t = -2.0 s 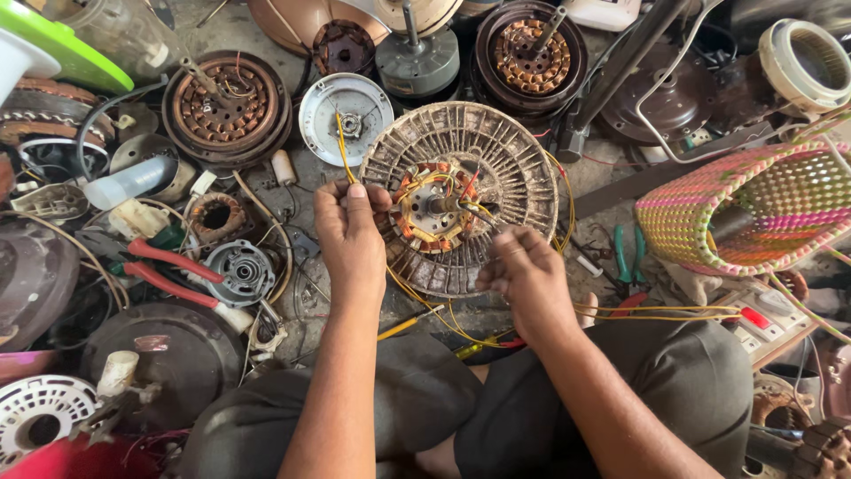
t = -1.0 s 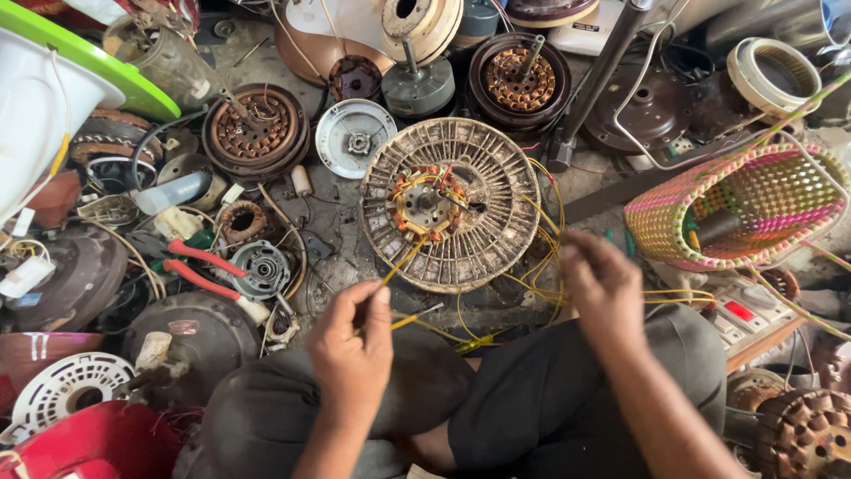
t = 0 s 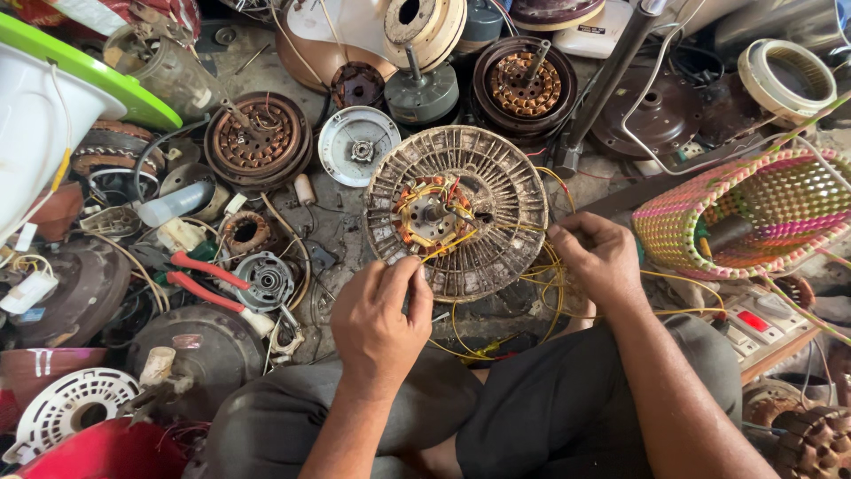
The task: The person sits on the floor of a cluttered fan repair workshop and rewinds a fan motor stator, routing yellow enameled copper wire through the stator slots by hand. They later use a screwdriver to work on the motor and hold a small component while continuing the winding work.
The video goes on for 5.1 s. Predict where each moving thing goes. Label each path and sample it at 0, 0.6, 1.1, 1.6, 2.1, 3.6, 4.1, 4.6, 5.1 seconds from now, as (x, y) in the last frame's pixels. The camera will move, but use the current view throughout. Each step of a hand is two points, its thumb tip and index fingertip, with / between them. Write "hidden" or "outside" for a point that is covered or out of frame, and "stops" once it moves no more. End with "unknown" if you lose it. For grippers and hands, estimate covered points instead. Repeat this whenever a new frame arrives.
yellow test lead with sleeved probe: (444, 249) (446, 255) (447, 258) (437, 241) (423, 197) (422, 193) (420, 196) (428, 198) (426, 204)
thin yellow test lead wire: (528, 226) (517, 229) (518, 228) (516, 227) (515, 227) (508, 238) (505, 241) (519, 250) (514, 255)
left hand: (417, 268)/(414, 264) (419, 277)/(417, 273) (419, 281)/(417, 278) (412, 261)/(407, 256) (395, 218)/(388, 213) (395, 214)/(389, 211) (395, 215)/(389, 213) (404, 218)/(396, 223) (401, 221)/(396, 224)
right hand: (554, 232)/(557, 232) (541, 235)/(545, 231) (541, 235)/(546, 229) (540, 235)/(543, 231) (538, 235)/(542, 231) (532, 249)/(536, 242) (531, 252)/(532, 247) (549, 251)/(547, 247) (545, 257)/(544, 251)

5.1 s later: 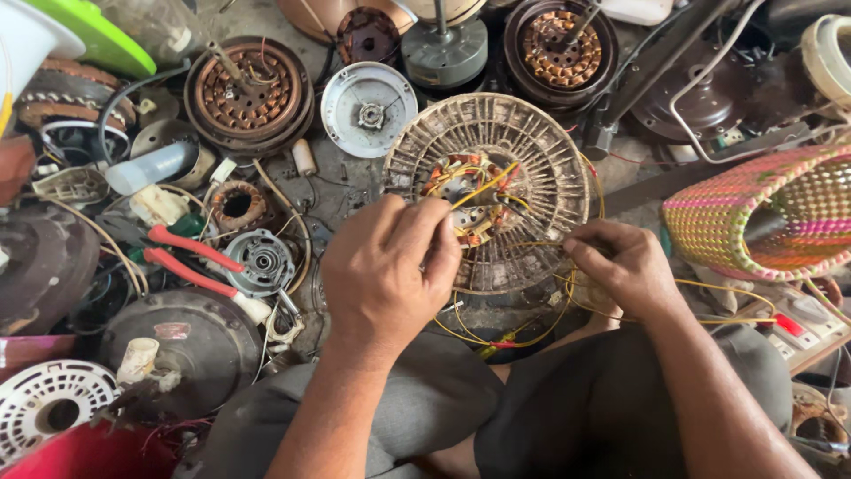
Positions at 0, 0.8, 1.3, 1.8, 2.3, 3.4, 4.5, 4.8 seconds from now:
yellow test lead with sleeved probe: (476, 193) (472, 197) (470, 202) (472, 204) (476, 181) (480, 185) (466, 177) (467, 177)
thin yellow test lead wire: (540, 243) (530, 226) stops
left hand: (444, 212)/(438, 215) (437, 222)/(436, 218) (437, 228)/(435, 224) (437, 229)/(435, 226) (433, 194)/(447, 176) (434, 208)/(445, 196) (419, 201)/(433, 178) (423, 202)/(434, 181)
right hand: (576, 248)/(573, 241) (560, 230)/(557, 230) stops

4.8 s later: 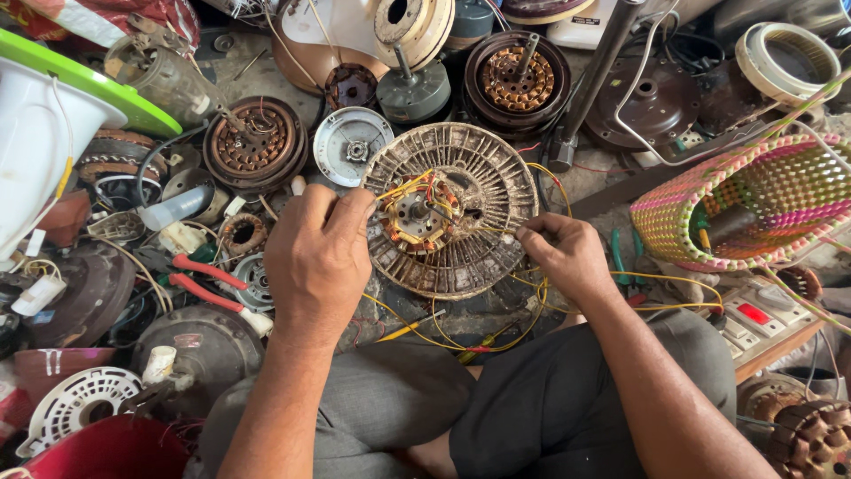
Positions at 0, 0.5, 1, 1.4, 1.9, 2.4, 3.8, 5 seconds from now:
yellow test lead with sleeved probe: (398, 189) (398, 190) (398, 193) (400, 193) (399, 193) (417, 219) (423, 250) (424, 248)
thin yellow test lead wire: (497, 230) (499, 229) (504, 224) (503, 226) (503, 227) (502, 228) (494, 241) (519, 235)
left hand: (365, 212)/(368, 194) (363, 213)/(368, 196) (362, 216)/(367, 196) (363, 217)/(368, 200) (363, 217)/(368, 200) (367, 240)/(377, 236) (376, 271)/(390, 260) (388, 271)/(394, 252)
right hand: (523, 235)/(522, 236) (522, 233)/(521, 235) (528, 229)/(527, 231) (528, 231)/(528, 232) (528, 231)/(527, 232) (528, 231)/(527, 230) (520, 241)/(520, 239) (545, 237)/(545, 236)

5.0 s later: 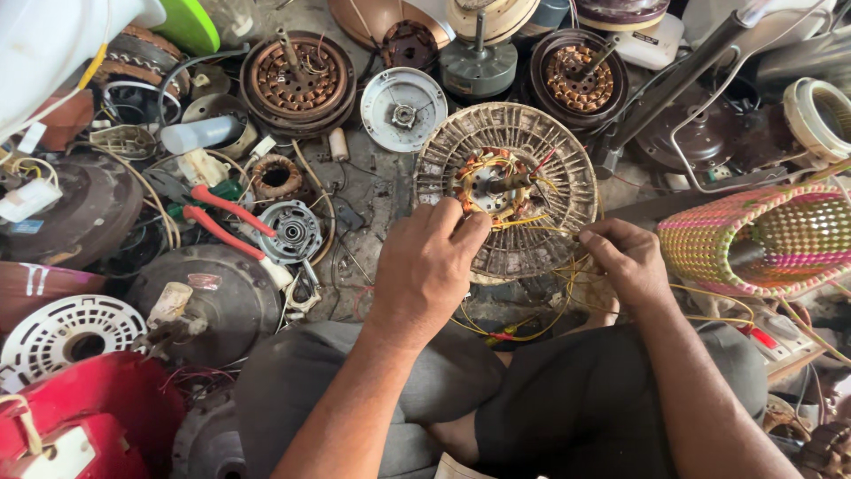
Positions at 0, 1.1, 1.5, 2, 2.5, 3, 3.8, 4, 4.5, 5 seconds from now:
yellow test lead with sleeved probe: (512, 224) (528, 213) (512, 162) (508, 153) stops
left hand: (467, 241)/(479, 222) (481, 229)/(494, 219) (464, 172)/(478, 164) (461, 164)/(479, 147) (460, 161)/(473, 152) stops

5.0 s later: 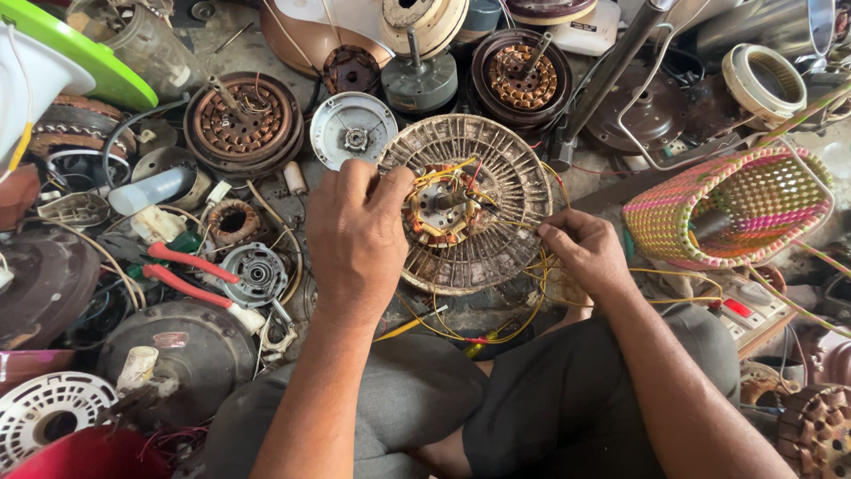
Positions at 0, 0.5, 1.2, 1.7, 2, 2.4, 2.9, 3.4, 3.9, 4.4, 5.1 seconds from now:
right hand: (544, 231)/(542, 230) (544, 231)/(542, 232) (536, 239)/(541, 236) stops

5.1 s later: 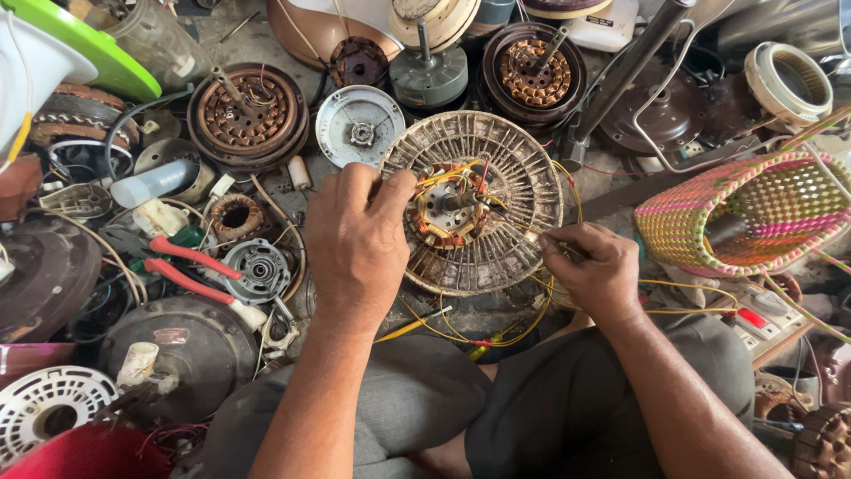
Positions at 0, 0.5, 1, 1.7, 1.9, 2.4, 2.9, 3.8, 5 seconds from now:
yellow test lead with sleeved probe: (439, 177) (439, 177) (439, 176) (437, 177) (437, 176) (435, 177) (435, 177) (436, 177) (469, 228)
left hand: (396, 193)/(409, 176) (393, 195)/(407, 177) (395, 195)/(407, 177) (394, 196)/(406, 178) (394, 198)/(406, 177) (395, 195)/(405, 179) (394, 195)/(404, 179) (395, 195)/(405, 178) (418, 242)/(441, 216)

